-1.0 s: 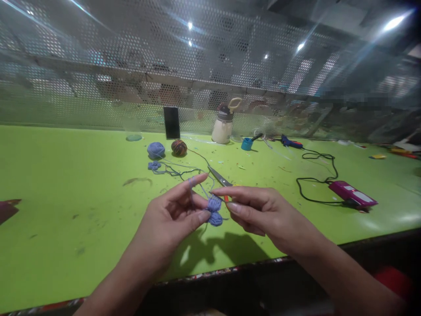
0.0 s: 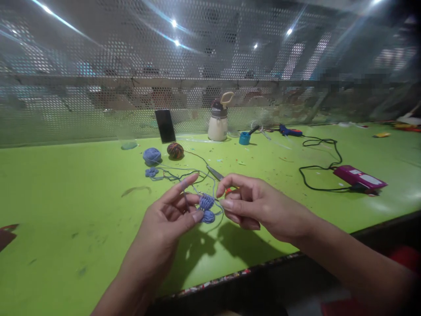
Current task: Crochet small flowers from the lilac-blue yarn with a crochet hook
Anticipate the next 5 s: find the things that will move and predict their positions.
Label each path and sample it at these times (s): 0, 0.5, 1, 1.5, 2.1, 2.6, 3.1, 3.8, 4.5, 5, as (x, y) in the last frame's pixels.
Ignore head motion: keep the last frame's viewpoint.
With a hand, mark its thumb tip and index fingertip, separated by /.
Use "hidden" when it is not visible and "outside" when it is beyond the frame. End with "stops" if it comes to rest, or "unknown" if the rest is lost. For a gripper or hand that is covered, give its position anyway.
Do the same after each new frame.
lilac-blue crochet flower in progress: (207, 209) (205, 208) (205, 208) (204, 208) (206, 207) (209, 208) (211, 210) (210, 228) (218, 228) (217, 218)
left hand: (210, 210)/(196, 177) (208, 207)/(196, 177) (207, 207)/(195, 176) (206, 206)/(194, 176) (207, 210)/(197, 175) (200, 209)/(217, 186) (212, 211)/(209, 189) (214, 225)/(216, 203) (221, 222)/(223, 206) (210, 213)/(216, 195)
right hand: (215, 203)/(221, 199) (215, 203)/(214, 199) (215, 203)/(209, 197) (217, 205)/(203, 198) (218, 205)/(201, 191) (212, 199)/(205, 191) (222, 207)/(211, 186) (244, 222)/(214, 221) (257, 222)/(223, 226) (239, 220)/(212, 215)

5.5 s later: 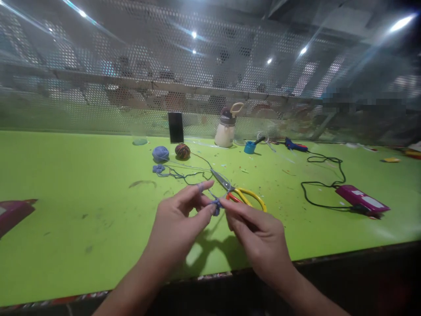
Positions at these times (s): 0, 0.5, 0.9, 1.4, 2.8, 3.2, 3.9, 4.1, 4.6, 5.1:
lilac-blue crochet flower in progress: (216, 207) (214, 214) (220, 220) (221, 219) (219, 222) (216, 207) (214, 208) (217, 205) (218, 219) (220, 222)
thin metal crochet hook: hidden hidden (233, 215) (232, 215) (227, 215) (224, 206) (223, 208) (225, 213) (230, 212) (241, 213)
left hand: (220, 204)/(215, 182) (218, 207)/(217, 191) (223, 216)/(214, 208) (222, 216)/(226, 193) (221, 219)/(224, 183) (213, 209)/(221, 180) (208, 211)/(227, 186) (210, 208)/(215, 178) (217, 219)/(217, 178) (217, 224)/(215, 176)
right hand: (229, 213)/(217, 204) (249, 222)/(218, 206) (239, 224)/(221, 210) (237, 222)/(223, 208) (227, 219)/(212, 210) (224, 211)/(212, 202) (218, 214)/(209, 206) (223, 205)/(215, 197) (229, 216)/(219, 203) (244, 217)/(229, 213)

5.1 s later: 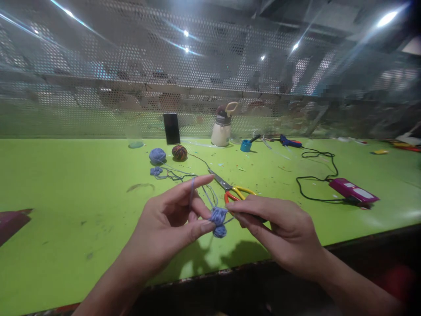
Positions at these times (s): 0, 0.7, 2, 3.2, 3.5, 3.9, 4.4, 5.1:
lilac-blue crochet flower in progress: (218, 221) (221, 221) (222, 218) (212, 231) (210, 228) (215, 222) (218, 211) (215, 219)
thin metal crochet hook: (238, 212) (238, 212) (230, 210) (223, 221) (222, 221) (227, 216) (229, 211) (227, 214)
left hand: (216, 223)/(212, 177) (219, 221)/(215, 183) (220, 219)/(214, 188) (222, 231)/(216, 198) (221, 231)/(213, 199) (222, 220)/(211, 189) (221, 215)/(208, 180) (221, 223)/(207, 185)
right hand: (241, 215)/(227, 213) (252, 220)/(236, 214) (230, 213)/(218, 199) (223, 231)/(205, 217) (223, 233)/(206, 218) (227, 221)/(208, 210) (228, 214)/(211, 203) (227, 216)/(211, 210)

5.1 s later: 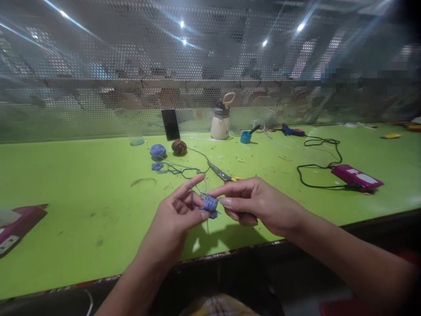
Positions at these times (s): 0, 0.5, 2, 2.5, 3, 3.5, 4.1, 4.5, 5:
lilac-blue crochet flower in progress: (210, 206) (209, 206) (213, 204) (242, 182) (267, 162) (242, 147) (213, 158) (203, 166) (203, 171)
thin metal crochet hook: (221, 201) (220, 199) (224, 201) (252, 179) (279, 158) (253, 147) (223, 152) (213, 160) (212, 167)
lilac-blue yarn ball: (158, 152) (158, 152) (158, 152) (158, 152) (141, 166) (127, 175) hidden hidden hidden
left hand: (215, 210)/(203, 176) (199, 192)/(204, 182) (206, 197)/(206, 174) (141, 167)/(140, 159) (66, 148)/(45, 105) (101, 130)/(109, 114) (140, 145)/(132, 128) (117, 128)/(130, 113) (164, 146)/(175, 140)

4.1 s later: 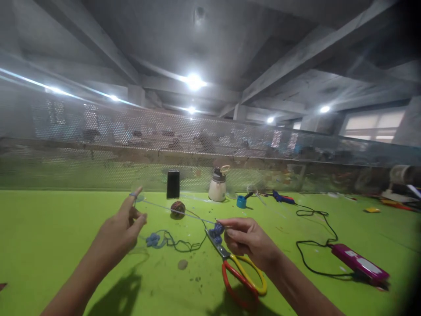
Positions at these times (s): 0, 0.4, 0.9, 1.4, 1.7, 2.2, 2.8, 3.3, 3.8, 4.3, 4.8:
lilac-blue crochet flower in progress: (216, 233) (207, 241) (206, 246) (200, 254) (198, 260) (199, 263) (200, 255) (200, 264) (199, 260) stops
thin metal crochet hook: (225, 227) (216, 235) (215, 242) (208, 252) (207, 256) (206, 259) (204, 256) (206, 256) (207, 256) (211, 255) (213, 255)
left hand: (153, 212)/(149, 195) (147, 204)/(158, 190) (176, 219)/(185, 212) (181, 225)/(189, 226) (200, 257)/(197, 232) (205, 261)/(197, 234) (199, 259)/(201, 233) (206, 256)/(200, 238) (204, 254)/(196, 235) (203, 251)/(197, 232) (205, 251)/(195, 230)
right hand: (228, 233)/(219, 224) (219, 241)/(210, 230) (216, 247)/(208, 237) (208, 257)/(199, 248) (203, 262)/(195, 253) (204, 263)/(195, 256) (202, 257)/(197, 250) (204, 256)/(199, 248) (208, 260)/(201, 255) (212, 258)/(203, 258) (212, 257)/(203, 258)

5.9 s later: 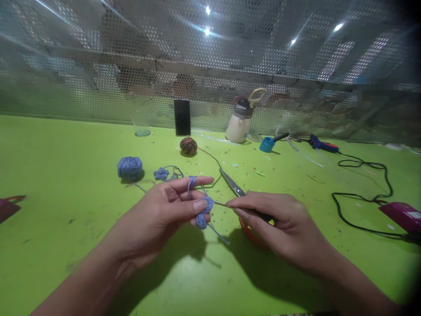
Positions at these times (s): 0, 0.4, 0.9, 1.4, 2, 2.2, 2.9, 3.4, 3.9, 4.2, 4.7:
lilac-blue crochet flower in progress: (204, 212) (201, 214) (204, 220) (205, 221) (204, 216) (204, 215) (204, 215) (209, 216) (214, 208) (216, 206) (217, 205)
thin metal crochet hook: (233, 208) (232, 210) (235, 216) (231, 213) (226, 209) (229, 208) (232, 209) stops
left hand: (215, 203)/(214, 180) (211, 205)/(217, 181) (214, 214)/(225, 184) (218, 215)/(227, 198) (213, 209)/(220, 192) (214, 207)/(218, 183) (215, 203)/(222, 178) (220, 211)/(221, 179) (215, 212)/(221, 180) (216, 212)/(221, 176) (221, 207)/(215, 168)
right hand: (239, 212)/(224, 212) (239, 213)/(223, 215) (240, 217)/(228, 223) (236, 218)/(227, 219) (227, 212)/(222, 215) (232, 213)/(225, 214) (252, 214)/(233, 212) (256, 220)/(235, 211) (251, 217)/(230, 213) (239, 214)/(225, 217) (235, 213)/(220, 214)

